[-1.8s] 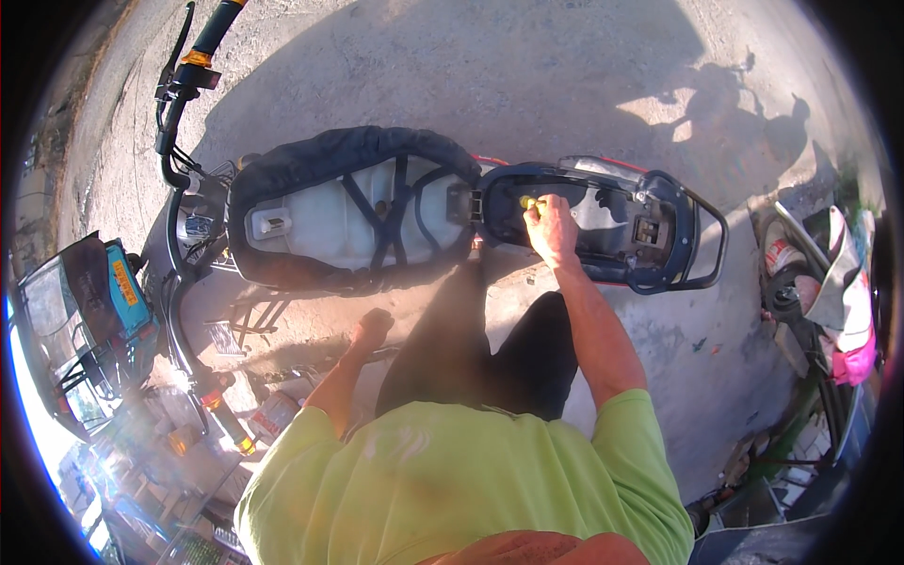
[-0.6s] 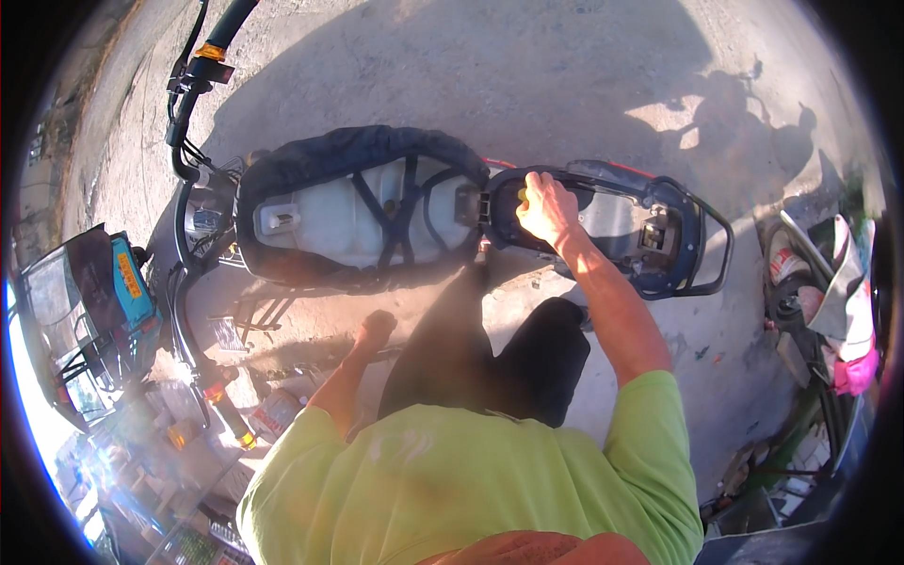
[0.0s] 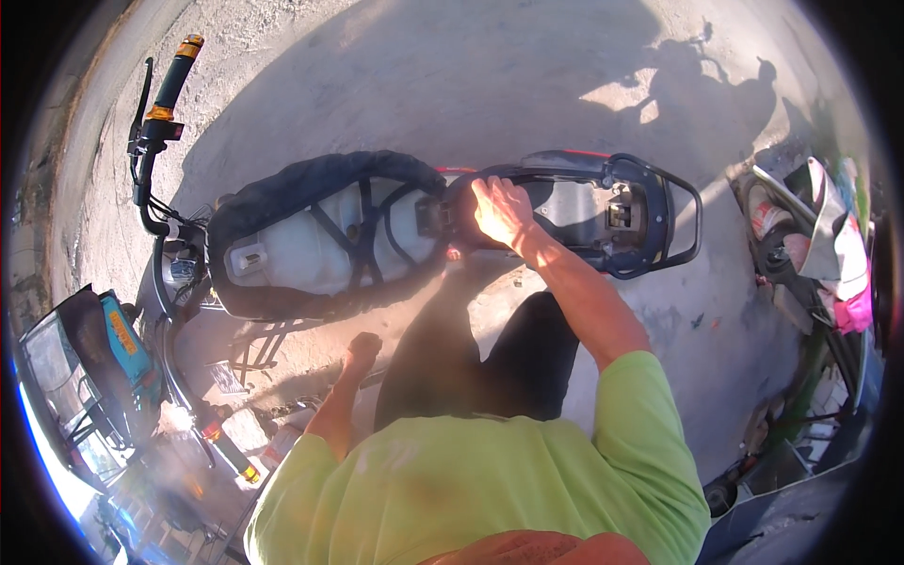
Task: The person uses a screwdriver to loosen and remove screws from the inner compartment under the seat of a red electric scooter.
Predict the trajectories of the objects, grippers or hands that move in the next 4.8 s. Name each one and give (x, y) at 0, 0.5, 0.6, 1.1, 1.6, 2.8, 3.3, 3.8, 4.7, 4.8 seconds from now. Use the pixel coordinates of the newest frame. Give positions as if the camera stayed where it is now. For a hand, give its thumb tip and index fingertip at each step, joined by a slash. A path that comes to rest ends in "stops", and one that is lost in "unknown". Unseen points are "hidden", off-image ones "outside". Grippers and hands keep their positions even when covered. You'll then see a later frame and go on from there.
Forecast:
yellow-handled screwdriver: (480, 206) (487, 211) (483, 205) (488, 201) (587, 237) (648, 262) (631, 328) (598, 379) (591, 376) (591, 377)
left hand: (379, 341)/(377, 338) (380, 339)/(379, 336) (380, 339)/(379, 336) (383, 341)/(380, 337) (392, 336)/(391, 335) (435, 312)/(434, 304) (608, 243)/(608, 240) stops
right hand: (480, 202)/(486, 192) (479, 201)/(486, 184) (481, 199)/(493, 184) (490, 199)/(497, 187) (602, 248)/(609, 238) (663, 266)/(665, 268) (644, 347)/(635, 344) (604, 396)/(593, 395) (596, 395)/(587, 395) (595, 396)/(586, 396)

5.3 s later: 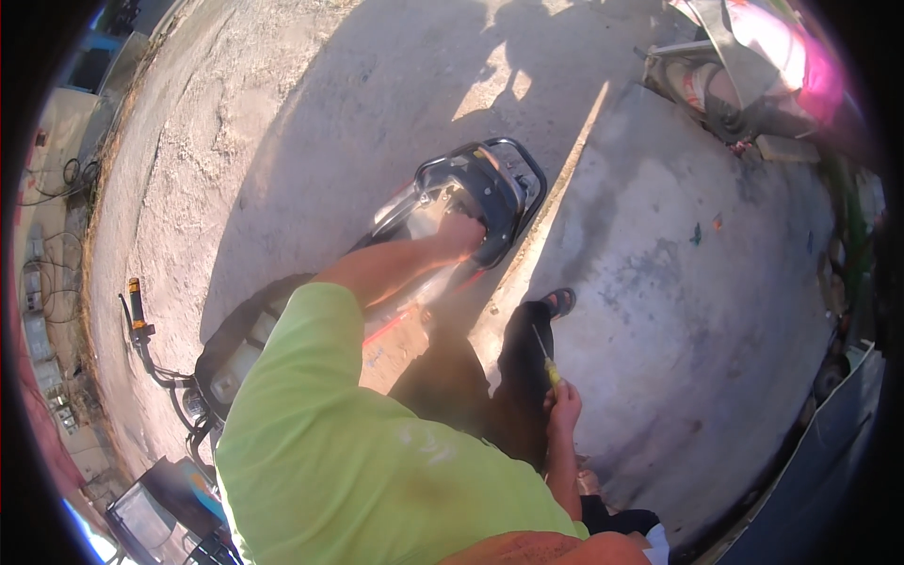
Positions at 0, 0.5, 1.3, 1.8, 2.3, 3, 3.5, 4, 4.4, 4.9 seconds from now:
left hand: (469, 242)/(470, 242) (469, 241)/(468, 240) (474, 241)/(474, 237) (468, 241)/(465, 239) (473, 242)/(470, 238) (472, 242)/(472, 236) (427, 250)/(424, 242) (446, 198)/(449, 189) stops

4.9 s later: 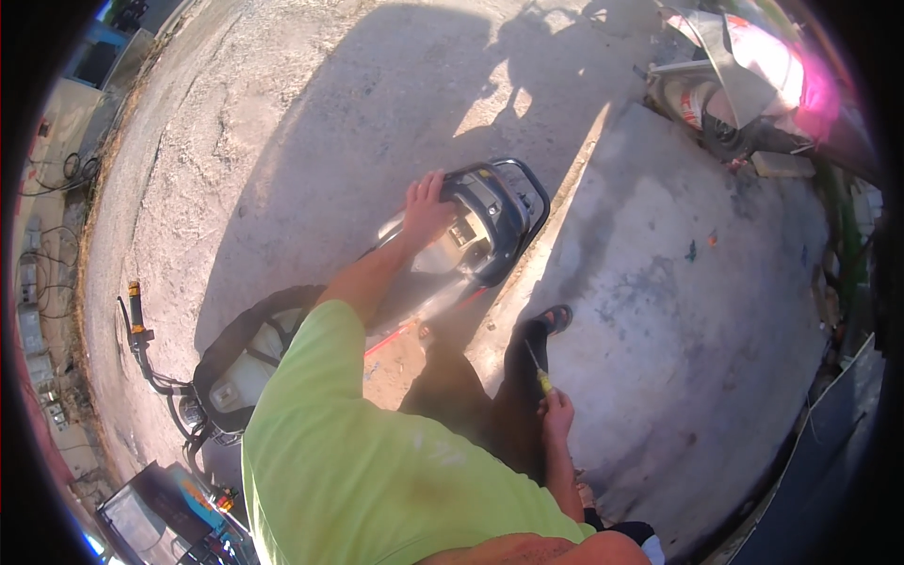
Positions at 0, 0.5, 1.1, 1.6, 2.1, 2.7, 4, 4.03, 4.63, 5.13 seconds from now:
yellow-handled screwdriver: (541, 374) (536, 373) (535, 372) (534, 374) (534, 376) (534, 373) (492, 256) (493, 254) (443, 330) (360, 332)
left hand: (451, 216)/(454, 211) (450, 218)/(452, 210) (453, 218)/(454, 210) (452, 218)/(453, 209) (452, 218)/(452, 210) (455, 217)/(453, 210) (396, 335)/(392, 326) (395, 334)/(392, 325) (391, 338)/(398, 338) (366, 338)/(358, 323)
right hand: (553, 390)/(547, 390) (547, 388)/(543, 387) (546, 387)/(542, 387) (544, 388)/(540, 388) (544, 388)/(540, 389) (545, 388)/(541, 388) (493, 254)/(509, 252) (494, 253)/(510, 251) (456, 339)/(454, 338) (479, 215)/(482, 188)

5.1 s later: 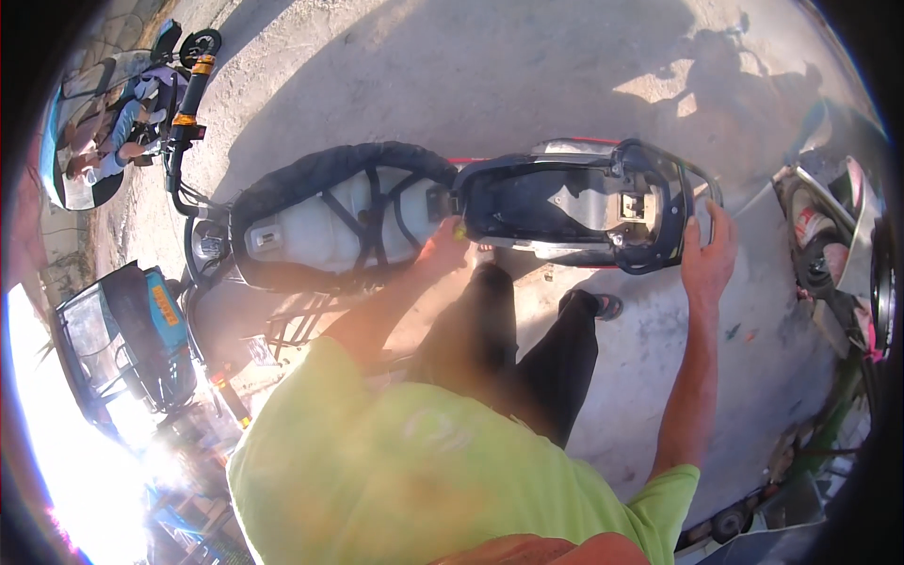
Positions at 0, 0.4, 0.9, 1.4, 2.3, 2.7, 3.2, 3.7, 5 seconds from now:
yellow-handled screwdriver: (460, 230) (464, 212) (445, 197) (442, 217) hidden hidden hidden (478, 228) (482, 219)
left hand: (466, 241)/(462, 218) (463, 222)/(458, 204) (441, 207)/(444, 190) (446, 209)/(449, 202) (462, 225)/(471, 217) (468, 230)/(472, 222) (468, 229)/(472, 222) (476, 231)/(479, 220) (487, 229)/(479, 207)
right hand: (688, 224)/(705, 205) (689, 203)/(714, 189) stops

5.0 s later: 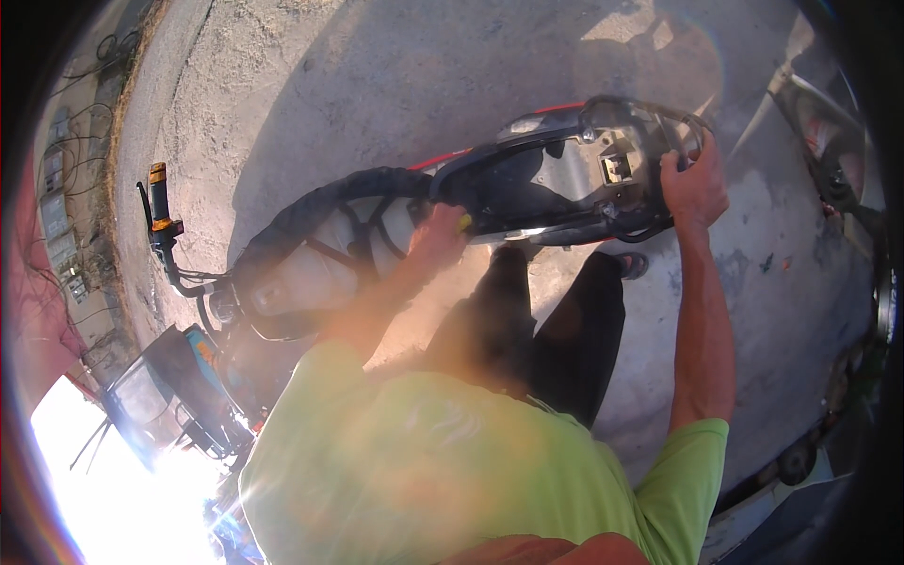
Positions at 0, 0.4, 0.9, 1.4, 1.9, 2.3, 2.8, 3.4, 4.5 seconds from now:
yellow-handled screwdriver: (465, 222) (464, 225) (459, 223) (461, 223) (448, 228) (437, 233) stops
left hand: (471, 231)/(459, 210) (466, 231)/(455, 214) (461, 227)/(449, 211) (445, 218)/(444, 221) (448, 220)/(439, 220) (448, 244)/(441, 230) (439, 242)/(436, 234) stops
right hand: (676, 153)/(705, 130) (675, 153)/(705, 130) (675, 153)/(704, 131) (677, 153)/(706, 132) (677, 153)/(705, 131) (675, 151)/(704, 129) (677, 153)/(705, 131) (502, 197)/(500, 176) (473, 199)/(478, 184)

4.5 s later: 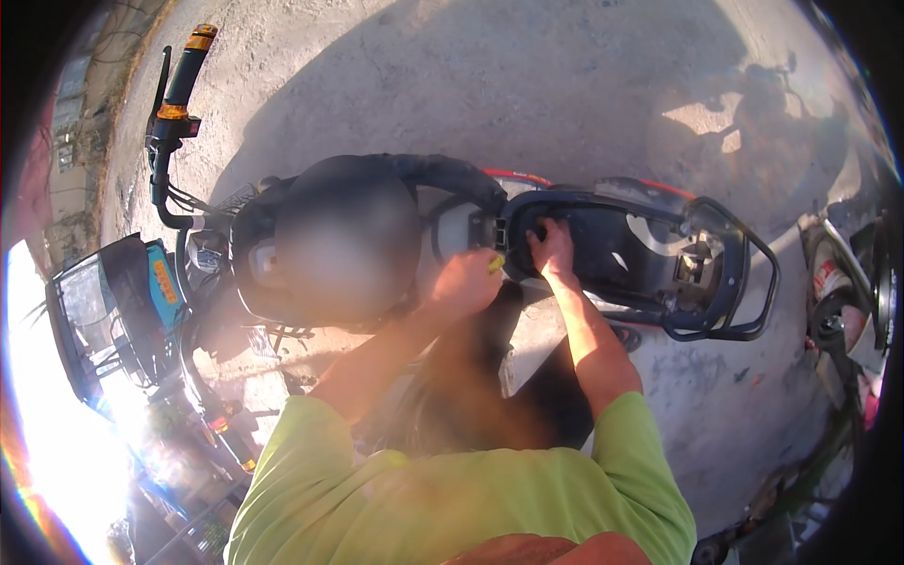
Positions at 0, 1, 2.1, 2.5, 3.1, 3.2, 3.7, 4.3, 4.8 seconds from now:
yellow-handled screwdriver: (497, 263) (497, 223) (491, 234) (491, 228) (519, 229) (532, 226) (546, 218) (581, 230) (570, 288)
left hand: (497, 271)/(495, 258) (488, 238)/(489, 220) (491, 250)/(489, 228) (481, 246)/(482, 227) (506, 259)/(500, 229) (519, 254)/(511, 214) (541, 246)/(518, 204) (525, 234)/(525, 211) (531, 233)/(532, 214)
right hand: (529, 233)/(540, 219) (517, 231)/(546, 222) (503, 216)/(504, 229) (536, 223)/(541, 210) (544, 230)/(536, 203) (544, 231)/(536, 204) (536, 224)/(538, 205) (569, 236)/(572, 222) (569, 309)/(577, 281)

